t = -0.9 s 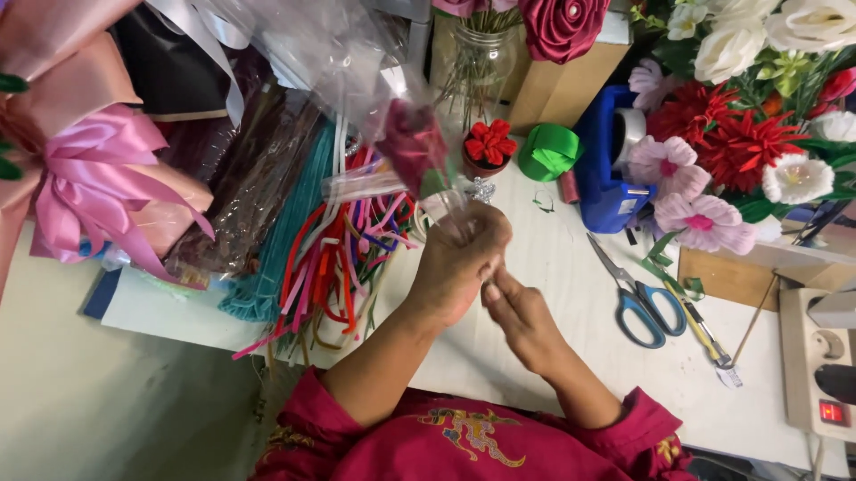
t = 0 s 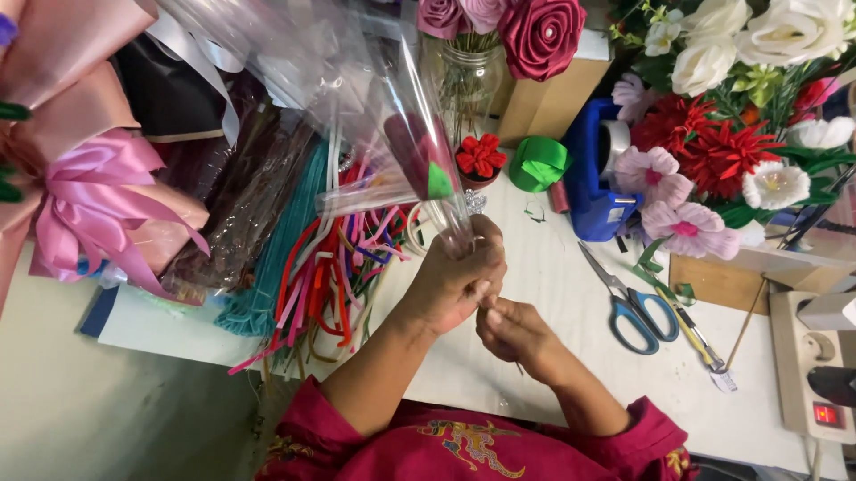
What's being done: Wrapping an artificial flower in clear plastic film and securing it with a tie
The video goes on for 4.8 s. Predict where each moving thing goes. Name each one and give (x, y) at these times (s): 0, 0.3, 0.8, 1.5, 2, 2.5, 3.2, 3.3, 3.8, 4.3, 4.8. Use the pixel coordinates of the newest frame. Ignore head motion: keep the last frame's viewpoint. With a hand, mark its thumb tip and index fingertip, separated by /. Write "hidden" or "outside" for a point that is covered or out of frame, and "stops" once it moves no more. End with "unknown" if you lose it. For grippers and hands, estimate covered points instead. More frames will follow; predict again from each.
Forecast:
dark red artificial rose in clear plastic sleeve: (421, 160) (414, 175) (413, 158) (388, 177) (382, 170) (384, 157) (395, 167) (400, 169) (409, 154) (404, 168) (400, 178)
left hand: (504, 251)/(498, 246) (507, 243)/(500, 238) (499, 243)/(493, 234) (485, 226)/(485, 230) (473, 217)/(475, 223) (467, 208)/(465, 215) (490, 237)/(486, 238) (486, 259)/(487, 260) (474, 220)/(488, 240) (488, 232)/(489, 236) (494, 240)/(489, 238)
right hand: (489, 308)/(490, 338) (487, 300)/(487, 319) (488, 303)/(487, 330) (489, 295)/(493, 298) (484, 297)/(489, 309) (487, 290)/(475, 312) (484, 298)/(492, 318) (490, 308)/(499, 341) (492, 305)/(492, 333) (493, 303)/(488, 316) (486, 305)/(480, 321)

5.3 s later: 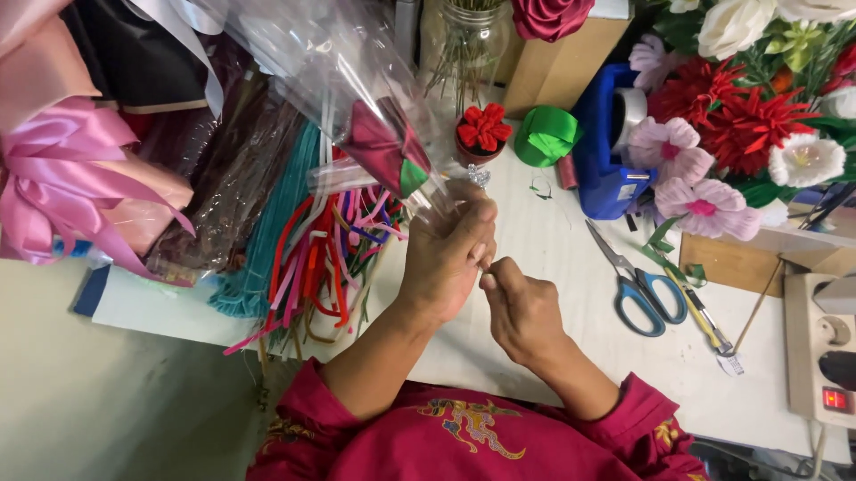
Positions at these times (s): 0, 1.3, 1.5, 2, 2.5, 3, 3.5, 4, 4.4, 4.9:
dark red artificial rose in clear plastic sleeve: (389, 150) (437, 152) (410, 157) (402, 152) (417, 150) (407, 159) (413, 160) (429, 153) (437, 164) (440, 157)
left hand: (491, 209)/(484, 201) (506, 257)/(495, 298) (511, 228)/(512, 253) (497, 218)/(497, 241) (488, 215)/(487, 240) (492, 214)/(488, 236) (490, 210)/(485, 226) (486, 217)/(484, 217) (482, 220)/(482, 221) (489, 222)/(492, 202)
right hand: (489, 281)/(487, 288) (498, 299)/(494, 326) (491, 283)/(483, 300) (485, 279)/(478, 270) (487, 283)/(480, 269) (491, 279)/(486, 294) (490, 279)/(492, 291) (494, 287)/(499, 317) (492, 300)/(498, 327) (493, 289)/(486, 316)

